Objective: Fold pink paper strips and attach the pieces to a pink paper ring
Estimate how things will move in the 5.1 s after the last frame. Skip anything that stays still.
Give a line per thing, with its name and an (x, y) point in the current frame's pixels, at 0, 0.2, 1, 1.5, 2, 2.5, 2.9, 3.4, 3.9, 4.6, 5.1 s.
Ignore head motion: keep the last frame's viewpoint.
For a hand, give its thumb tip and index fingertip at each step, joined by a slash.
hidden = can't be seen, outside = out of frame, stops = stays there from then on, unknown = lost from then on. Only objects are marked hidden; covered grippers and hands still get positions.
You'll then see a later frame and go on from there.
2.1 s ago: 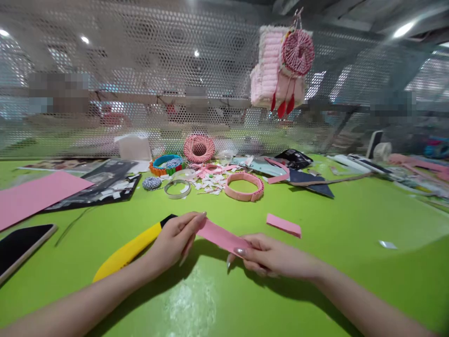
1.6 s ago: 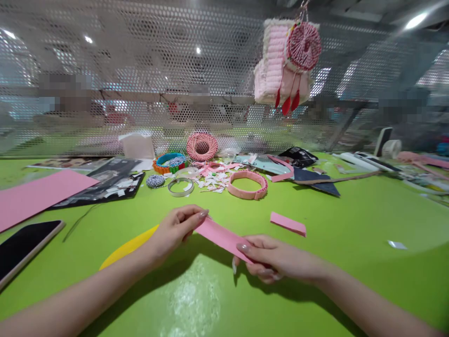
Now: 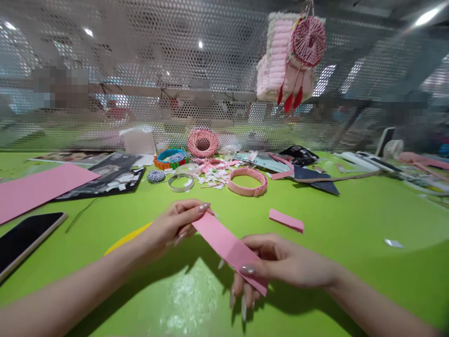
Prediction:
long pink paper strip: (229, 248) (229, 252) (234, 218) (235, 233) (237, 250) (239, 253) (231, 235) (227, 237) stops
left hand: (211, 209)/(213, 216) (216, 215)/(221, 225) (216, 243)/(235, 217) (227, 247)/(242, 226) (234, 256)/(247, 243) (233, 258)/(240, 248) (225, 249)/(233, 250) (217, 216)/(213, 230) (219, 216)/(216, 226) (225, 246)/(226, 226) (226, 251)/(225, 231)
right hand: (240, 267)/(230, 273) (233, 267)/(226, 279) (236, 235)/(224, 232) (233, 253)/(226, 265) (232, 259)/(228, 280) (224, 260)/(217, 276) (228, 255)/(221, 236) (224, 256)/(217, 245) (229, 235)/(226, 253) (235, 226)/(227, 238) (237, 223)/(226, 225)

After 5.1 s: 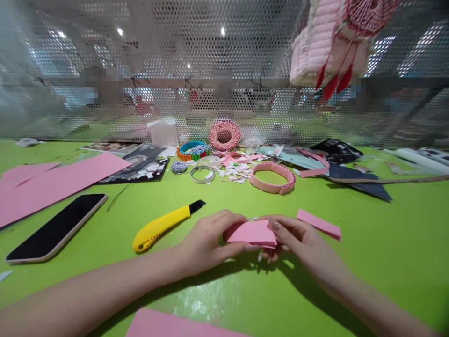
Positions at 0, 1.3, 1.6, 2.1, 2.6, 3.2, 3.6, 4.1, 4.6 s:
left hand: (251, 247)/(249, 226) (246, 243)/(247, 223) (250, 244)/(249, 227) (253, 241)/(253, 220) (259, 237)/(256, 223) (259, 234)/(248, 251) (258, 235)/(250, 253) (261, 239)/(254, 260) (267, 243)/(250, 259)
right hand: (264, 220)/(250, 220) (264, 233)/(267, 248) (261, 233)/(270, 252) (266, 227)/(276, 254) (273, 220)/(276, 239) (274, 220)/(287, 249) (271, 222)/(264, 232) (272, 219)/(280, 245) (273, 219)/(289, 251)

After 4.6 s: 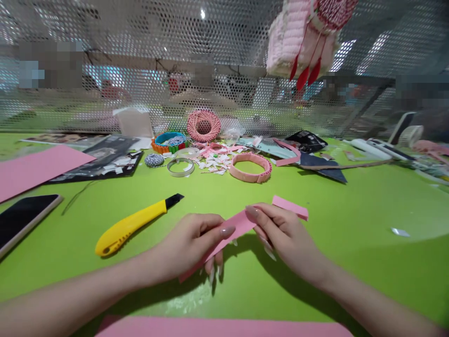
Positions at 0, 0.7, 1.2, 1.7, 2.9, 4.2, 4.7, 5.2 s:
long pink paper strip: (230, 230) (237, 229) (244, 243) (243, 260) (230, 253) (235, 268) (237, 276) (241, 253)
left hand: (241, 232)/(225, 249) (235, 240)/(232, 250) (233, 256)/(235, 256) (246, 269)/(234, 250) (243, 242)/(235, 244) (236, 256)/(230, 265) (244, 252)/(231, 276) (233, 260)/(237, 266)
right hand: (246, 208)/(262, 236) (254, 196)/(263, 218) (246, 208)/(256, 228) (237, 225)/(245, 248) (216, 249)/(214, 262) (232, 268)/(240, 293) (235, 272)/(242, 296) (243, 258)/(246, 272)

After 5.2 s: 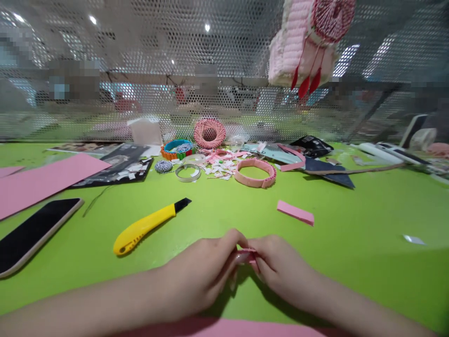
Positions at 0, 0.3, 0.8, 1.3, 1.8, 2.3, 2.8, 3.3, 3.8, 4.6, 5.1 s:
long pink paper strip: (248, 255) (250, 244) (252, 248) (252, 252) (251, 264) (250, 236) (262, 243) (262, 246) (257, 239) (246, 244) (245, 251)
left hand: (240, 260)/(244, 267) (232, 253)/(240, 263) (230, 249)/(255, 242) (232, 257)/(252, 248) (235, 272)/(251, 261) (240, 234)/(249, 216) (252, 240)/(259, 215) (255, 245)/(261, 218) (252, 238)/(254, 214) (231, 234)/(249, 217) (239, 236)/(259, 228)
right hand: (250, 260)/(253, 274) (253, 247)/(252, 262) (254, 246)/(246, 260) (251, 254)/(251, 271) (248, 266)/(255, 281) (248, 257)/(250, 267) (256, 221)/(251, 273) (263, 216)/(256, 291) (261, 213)/(254, 275) (232, 253)/(248, 305) (230, 263)/(245, 322)

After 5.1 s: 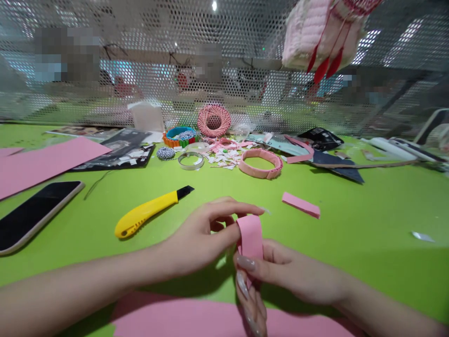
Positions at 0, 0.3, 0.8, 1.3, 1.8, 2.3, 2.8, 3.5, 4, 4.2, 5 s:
long pink paper strip: (250, 240) (245, 250) (256, 226) (276, 213) (272, 208) (267, 218) (267, 221) (267, 220) (272, 214) (268, 218) (247, 240)
yellow utility knife: (153, 209) (153, 209) (153, 209) (158, 207) (166, 221) (174, 216) (171, 199) (169, 224) (186, 249) (185, 246) (191, 249)
left hand: (244, 225)/(266, 218) (236, 228)/(262, 221) (220, 213)/(233, 192) (149, 221)/(141, 222) (156, 207)/(155, 197) (157, 221)/(164, 214) (159, 211)/(169, 200) (176, 220)/(163, 239) (173, 260)/(172, 269) (176, 256)/(176, 265) (183, 259)/(180, 267)
right hand: (235, 252)/(248, 309) (232, 258)/(231, 312) (251, 232)/(259, 272) (273, 200)/(282, 251) (267, 201)/(278, 239) (262, 211)/(270, 254) (260, 209)/(270, 263) (264, 207)/(275, 261) (271, 200)/(281, 255) (270, 201)/(273, 255) (240, 241)/(245, 280)

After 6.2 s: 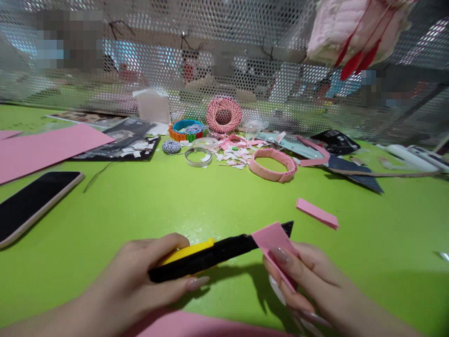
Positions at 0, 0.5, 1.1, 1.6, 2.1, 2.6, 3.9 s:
long pink paper strip: (275, 247) (265, 252) (275, 240) (267, 250) (273, 245) (268, 249) (268, 239)
left hand: (201, 277)/(190, 274) (201, 280)/(190, 273) (197, 270)/(190, 261) (201, 274)/(192, 270) (191, 266)/(190, 260) (201, 270)/(192, 268) (202, 268)/(190, 266)
right hand: (270, 248)/(277, 288) (252, 258)/(256, 296) (271, 245)/(289, 293) (261, 253)/(271, 296) (271, 248)/(291, 297) (261, 254)/(266, 296) (260, 249)/(274, 291)

